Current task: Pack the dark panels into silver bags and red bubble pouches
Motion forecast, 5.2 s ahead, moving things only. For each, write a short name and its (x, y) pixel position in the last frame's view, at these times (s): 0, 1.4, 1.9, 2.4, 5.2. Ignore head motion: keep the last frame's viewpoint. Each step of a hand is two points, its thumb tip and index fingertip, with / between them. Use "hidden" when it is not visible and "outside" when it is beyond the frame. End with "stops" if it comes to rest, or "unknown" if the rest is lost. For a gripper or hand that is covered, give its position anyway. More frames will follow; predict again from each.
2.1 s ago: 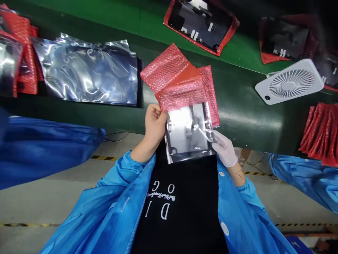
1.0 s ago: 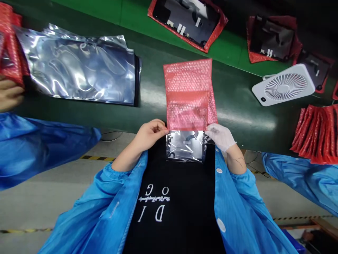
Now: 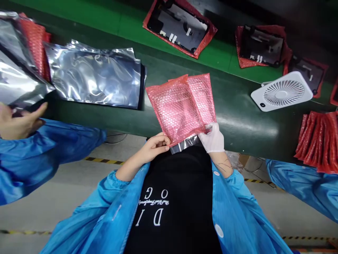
red bubble pouch: (176, 111) (186, 119) (106, 40) outside outside
dark panel: (178, 26) (178, 26) (178, 26) (178, 26) outside
left hand: (172, 146)/(168, 147) (186, 118)/(185, 115) unknown
right hand: (198, 132)/(204, 129) (202, 119)/(205, 121) (194, 109)/(193, 113) (181, 86)/(184, 93) (191, 29)/(188, 21)

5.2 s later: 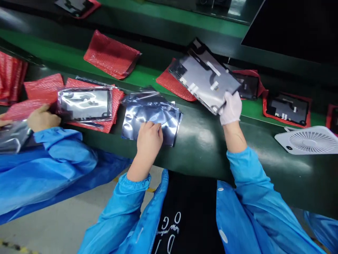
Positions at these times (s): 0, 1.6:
dark panel: (206, 75) (185, 143)
silver bag: (151, 120) (185, 137)
left hand: (160, 128)/(160, 125) (183, 159)/(187, 149)
right hand: (222, 92)/(219, 85) (198, 134)/(197, 130)

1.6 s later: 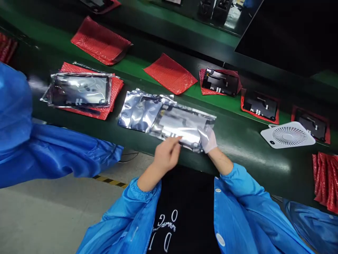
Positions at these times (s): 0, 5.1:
dark panel: (183, 126) (122, 50)
silver bag: (182, 126) (122, 50)
left hand: (180, 145)/(184, 137) (175, 131)/(172, 123)

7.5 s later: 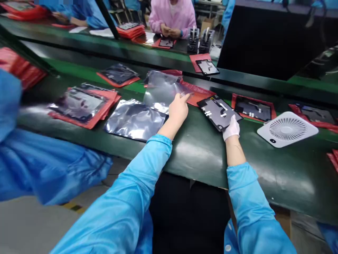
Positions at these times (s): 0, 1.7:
dark panel: (218, 113) (188, 92)
silver bag: (164, 92) (188, 92)
left hand: (183, 102)/(188, 96) (212, 122)/(217, 117)
right hand: (231, 112)/(226, 115) (215, 97)/(213, 103)

